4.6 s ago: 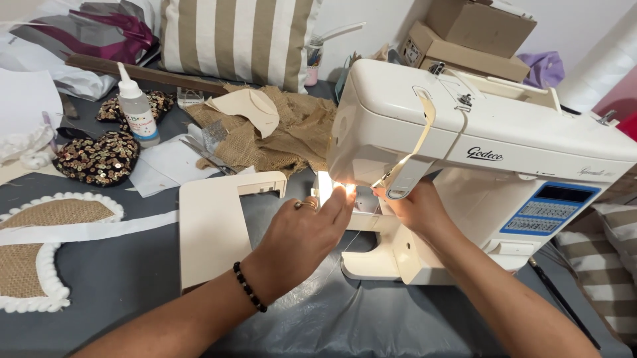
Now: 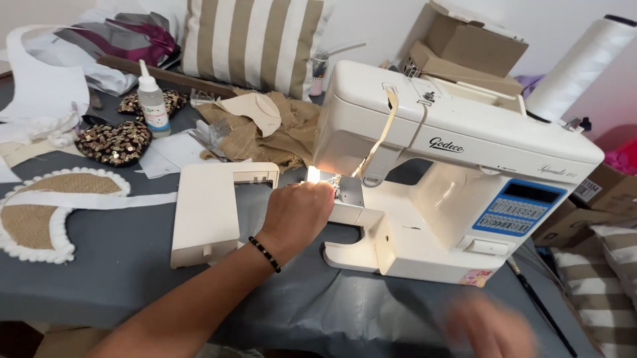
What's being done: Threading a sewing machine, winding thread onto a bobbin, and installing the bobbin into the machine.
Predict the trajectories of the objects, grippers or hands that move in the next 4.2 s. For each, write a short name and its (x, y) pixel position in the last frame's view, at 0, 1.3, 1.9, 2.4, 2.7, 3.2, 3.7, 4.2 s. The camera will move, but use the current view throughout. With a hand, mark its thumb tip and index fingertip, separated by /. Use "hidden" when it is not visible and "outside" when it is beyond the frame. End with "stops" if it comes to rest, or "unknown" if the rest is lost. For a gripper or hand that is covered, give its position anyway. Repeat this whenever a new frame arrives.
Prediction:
left hand: (322, 194)/(315, 211) (327, 195)/(324, 206) (330, 192)/(326, 205) (326, 194)/(325, 205) (325, 192)/(323, 202) (329, 188)/(322, 199) (340, 194)/(334, 186) (336, 198)/(335, 183)
right hand: (439, 259)/(425, 256) (365, 163)/(356, 169) (362, 166)/(355, 173) (359, 168)/(353, 176) (359, 167)/(353, 175) (342, 187)/(347, 185) (330, 191)/(339, 182) (329, 187)/(341, 179)

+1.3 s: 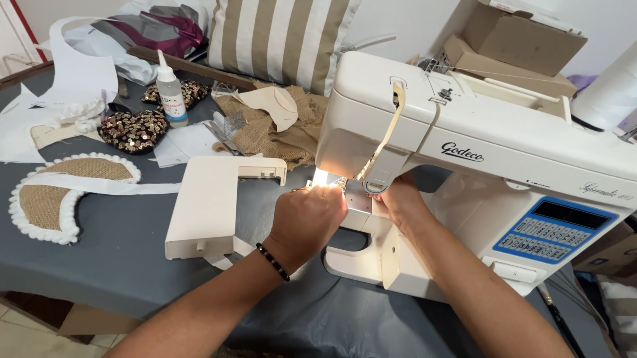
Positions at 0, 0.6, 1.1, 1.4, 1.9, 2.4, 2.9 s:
left hand: (331, 200)/(326, 212) (335, 197)/(329, 211) (330, 199)/(327, 211) (329, 196)/(325, 208) (333, 193)/(326, 204) (343, 201)/(339, 191) (338, 205)/(338, 188)
right hand: (381, 167)/(371, 173) (378, 170)/(370, 177) (374, 172)/(367, 180) (374, 171)/(367, 179) (351, 192)/(357, 190) (335, 196)/(347, 187) (335, 192)/(350, 184)

